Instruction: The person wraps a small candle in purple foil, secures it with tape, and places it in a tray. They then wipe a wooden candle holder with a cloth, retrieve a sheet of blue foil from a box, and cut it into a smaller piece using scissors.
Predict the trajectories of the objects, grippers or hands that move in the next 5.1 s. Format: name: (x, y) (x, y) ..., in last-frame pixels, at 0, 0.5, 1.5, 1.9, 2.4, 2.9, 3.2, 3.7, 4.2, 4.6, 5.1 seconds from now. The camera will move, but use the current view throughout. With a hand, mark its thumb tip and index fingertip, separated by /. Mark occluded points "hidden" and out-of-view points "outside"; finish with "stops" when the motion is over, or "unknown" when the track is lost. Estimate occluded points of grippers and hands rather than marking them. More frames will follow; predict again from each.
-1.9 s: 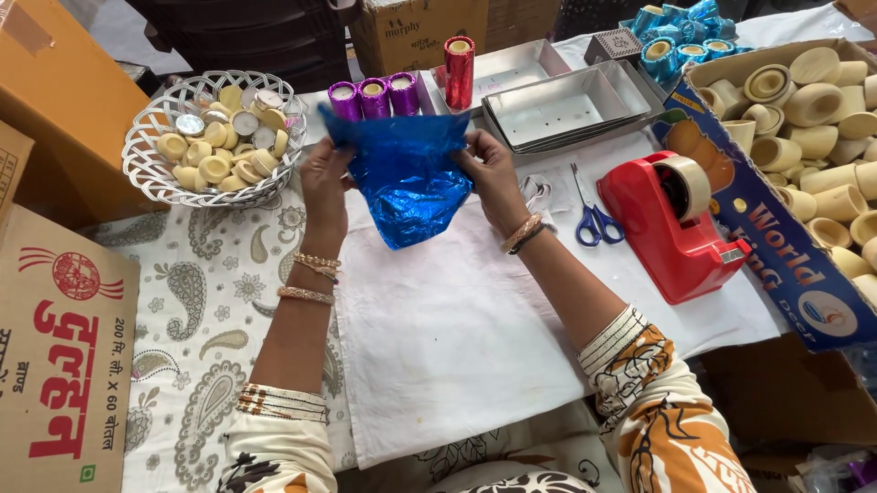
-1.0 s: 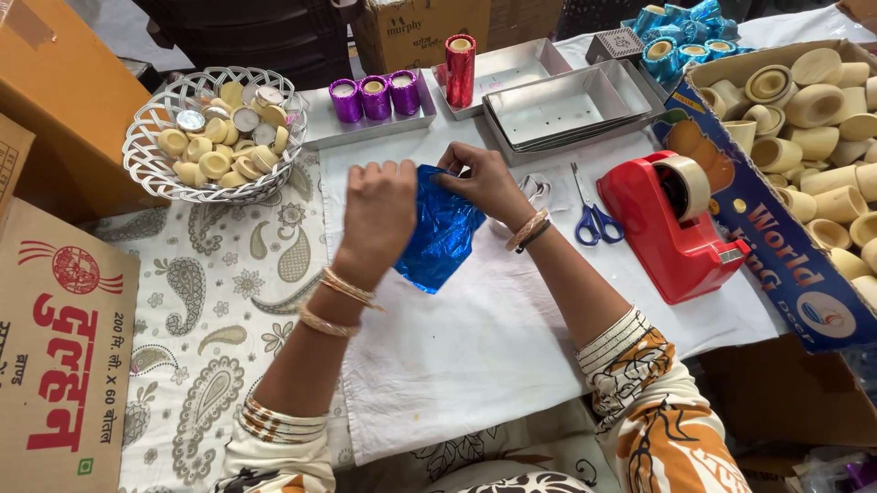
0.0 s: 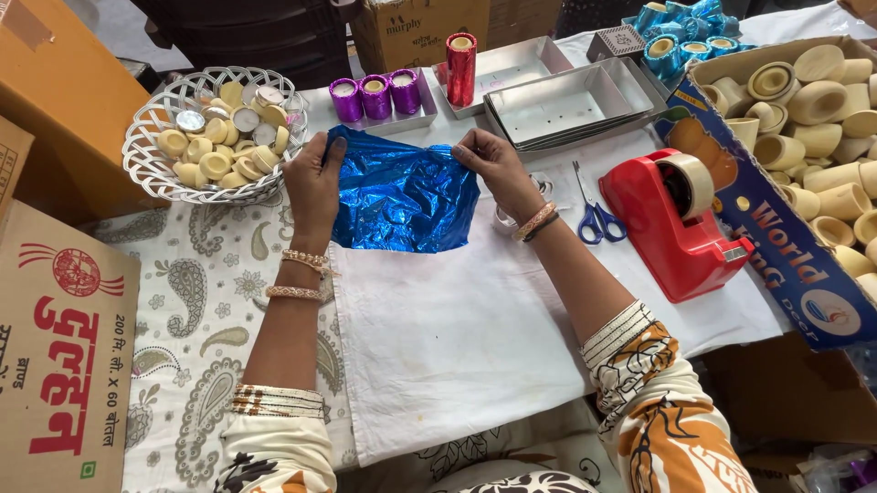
blue foil sheet: (401, 194) (421, 226) (413, 238) (411, 229) (412, 227) (414, 244) (417, 236) (418, 243) (410, 231) (409, 227) (418, 230)
left hand: (344, 138)/(337, 152) (415, 176)/(409, 155) (409, 180)/(409, 183) (391, 170)/(391, 174) (405, 177)/(401, 172) (416, 197)/(417, 192) (415, 188)/(419, 185) (415, 188)/(420, 185) (396, 181)/(398, 182) (393, 171)/(400, 173) (394, 164)/(388, 155)
right hand: (454, 151)/(459, 159) (450, 157)/(456, 156) (424, 184)/(426, 178) (438, 176)/(438, 174) (456, 149)/(444, 149) (437, 174)/(436, 183) (439, 169)/(439, 170) (429, 183)/(427, 177) (456, 166)/(456, 162) (448, 167)/(444, 160) (439, 173)/(424, 164)

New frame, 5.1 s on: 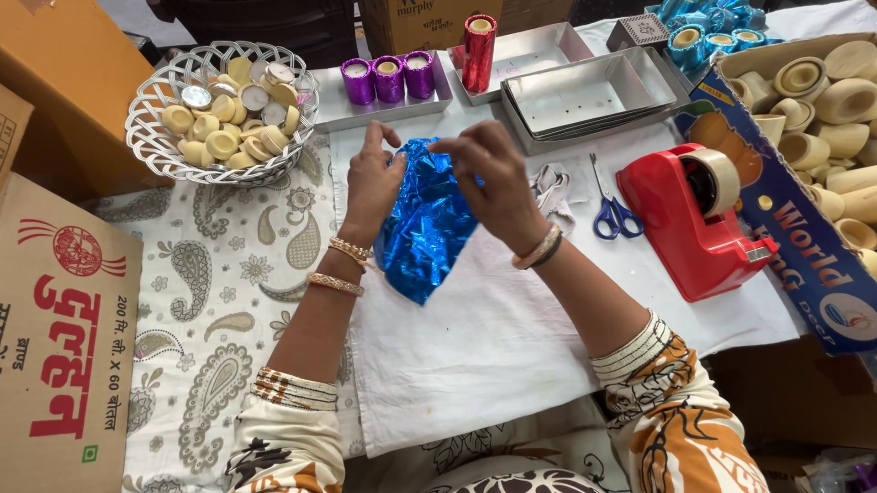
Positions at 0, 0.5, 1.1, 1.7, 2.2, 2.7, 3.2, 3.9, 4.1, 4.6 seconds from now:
blue foil sheet: (425, 222) (429, 229) (435, 222) (438, 230) (420, 213) (438, 203) (443, 194) (454, 194) stops
left hand: (403, 153)/(397, 144) (402, 159)/(422, 158) (401, 161)/(419, 155) (403, 161)/(422, 155) (427, 173)/(419, 118) (431, 222)/(443, 130) (428, 228)/(448, 150) (438, 224)/(457, 153) stops
right hand: (453, 165)/(437, 155) (406, 227)/(411, 206) (405, 231)/(409, 206) (410, 232)/(410, 222) (426, 190)/(434, 189) (436, 172)/(439, 173) (475, 132)/(475, 131) (713, 253)/(715, 247) (718, 286)/(714, 280) (735, 308)/(753, 289)

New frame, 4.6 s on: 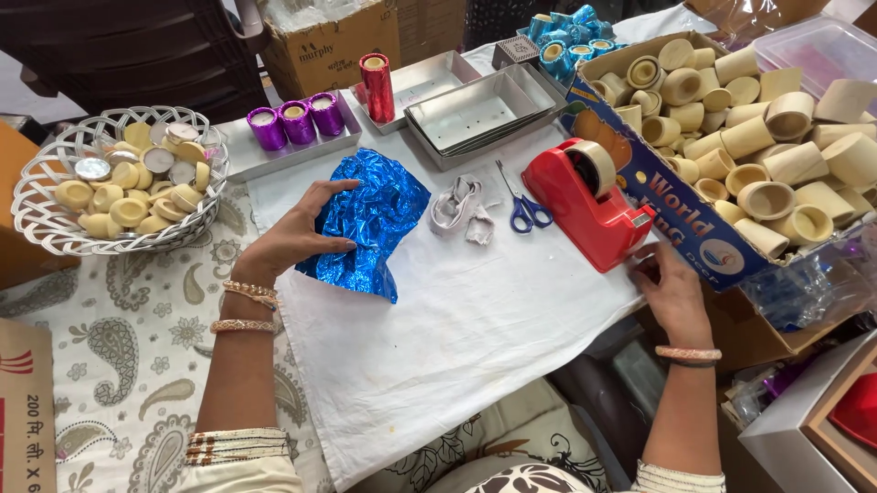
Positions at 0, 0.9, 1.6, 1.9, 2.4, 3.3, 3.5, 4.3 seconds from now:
blue foil sheet: (366, 222) (363, 221) (364, 224) (353, 224) (355, 224) (351, 235) (350, 225) (334, 201)
left hand: (355, 253)/(359, 183) (352, 251)/(356, 181) (344, 250)/(348, 181) (341, 246)/(344, 180) (340, 245)/(346, 180) (323, 253)/(328, 173) (300, 247)/(305, 180) (299, 173)/(299, 179)
right hand: (633, 273)/(642, 253) (617, 288)/(618, 280) (606, 288)/(599, 276) (614, 281)/(607, 272) (602, 275)/(602, 258) (375, 185)/(363, 169) (377, 176)/(373, 157) (387, 133)/(371, 135)

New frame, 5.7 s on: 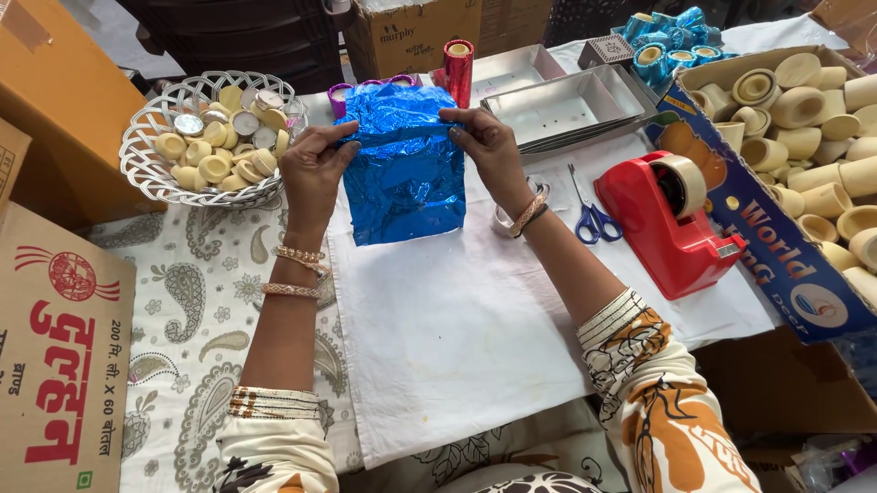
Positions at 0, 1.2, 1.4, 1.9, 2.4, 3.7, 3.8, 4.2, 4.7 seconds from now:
blue foil sheet: (401, 164) (413, 189) (415, 171) (412, 174) (406, 199) (413, 216) (413, 216) (413, 235) (414, 238)
left hand: (360, 145)/(355, 122) (359, 140)/(352, 133) (353, 135)/(343, 130) (375, 148)/(345, 115) (380, 160)/(343, 109) (353, 175)/(351, 178) (354, 176)/(351, 181) (387, 149)/(374, 147) (424, 163)/(407, 169)
right hand: (450, 132)/(442, 115) (454, 127)/(448, 125) (454, 127)/(449, 120) (446, 140)/(452, 127) (444, 143)/(442, 129) (439, 158)/(435, 150) (439, 159)/(435, 150) (430, 165)/(427, 150) (431, 165)/(430, 149)

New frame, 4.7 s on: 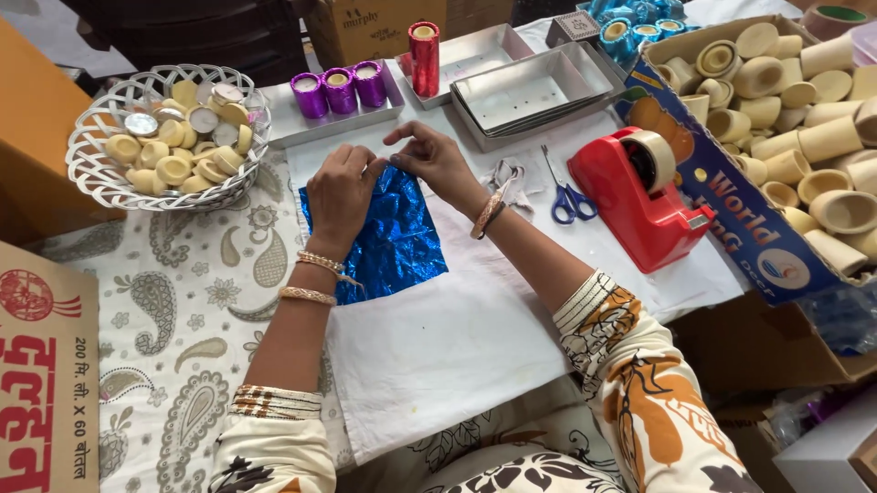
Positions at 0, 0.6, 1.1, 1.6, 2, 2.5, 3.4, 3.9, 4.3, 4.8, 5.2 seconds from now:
blue foil sheet: (381, 236) (384, 232) (379, 244) (375, 263) (373, 265) (370, 272) (380, 286) (385, 289) (387, 294) (389, 293) (379, 290)
blue-handled scissors: (562, 190) (562, 190) (557, 194) (494, 243) (489, 260) (494, 261) (487, 261) (482, 260) (476, 259) (466, 250) (466, 251)
left hand: (384, 157)/(368, 164) (392, 168)/(375, 170) (400, 192)/(390, 181) (402, 208)/(402, 195) (403, 212)/(402, 197) (405, 218)/(406, 203) (424, 242)/(427, 228) (430, 245)/(430, 231) (432, 249)/(433, 236) (434, 248)/(435, 233) (418, 252)/(414, 229)
right hand: (392, 159)/(390, 142) (555, 187)/(569, 181) (554, 210)/(562, 174) (523, 264)/(489, 213) (516, 288)/(477, 261) (524, 282)/(488, 267) (515, 287)/(487, 267) (514, 287)/(484, 269) (510, 283)/(477, 266) (498, 274)/(469, 259) (499, 272)/(470, 258)

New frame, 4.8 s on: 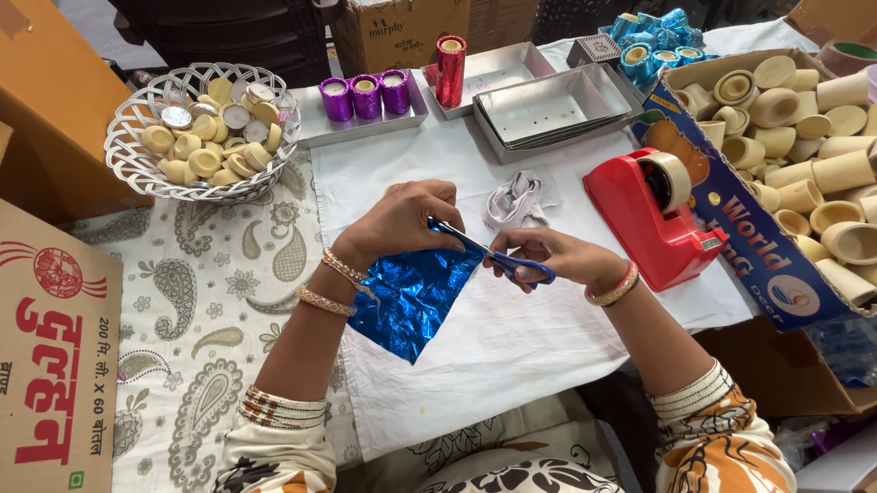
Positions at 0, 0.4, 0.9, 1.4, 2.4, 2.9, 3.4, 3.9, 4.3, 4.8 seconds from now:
blue foil sheet: (411, 292) (401, 287) (415, 291) (417, 286) (391, 241) (394, 235) (385, 226) (376, 218) (389, 240) (407, 258)
blue-handled scissors: (493, 255) (493, 255) (491, 255) (482, 240) (457, 200) (456, 199) (454, 200) (447, 201) (449, 210) (450, 210)
left hand: (457, 250)/(459, 236) (442, 254)/(439, 231) (447, 255)/(435, 240) (449, 251)/(439, 234) (394, 198)/(383, 133) (398, 193)/(381, 124) (395, 190)/(375, 118) (393, 191)/(380, 123) (400, 203)/(398, 133) (408, 208)/(409, 135)
right hand: (520, 280)/(490, 264) (521, 278)/(491, 262) (512, 277)/(495, 265) (503, 259)/(487, 249) (475, 218)/(456, 208) (470, 219)/(453, 210) (477, 216)/(454, 212) (467, 221)/(448, 213) (467, 229)/(454, 220) (470, 229)/(452, 218)

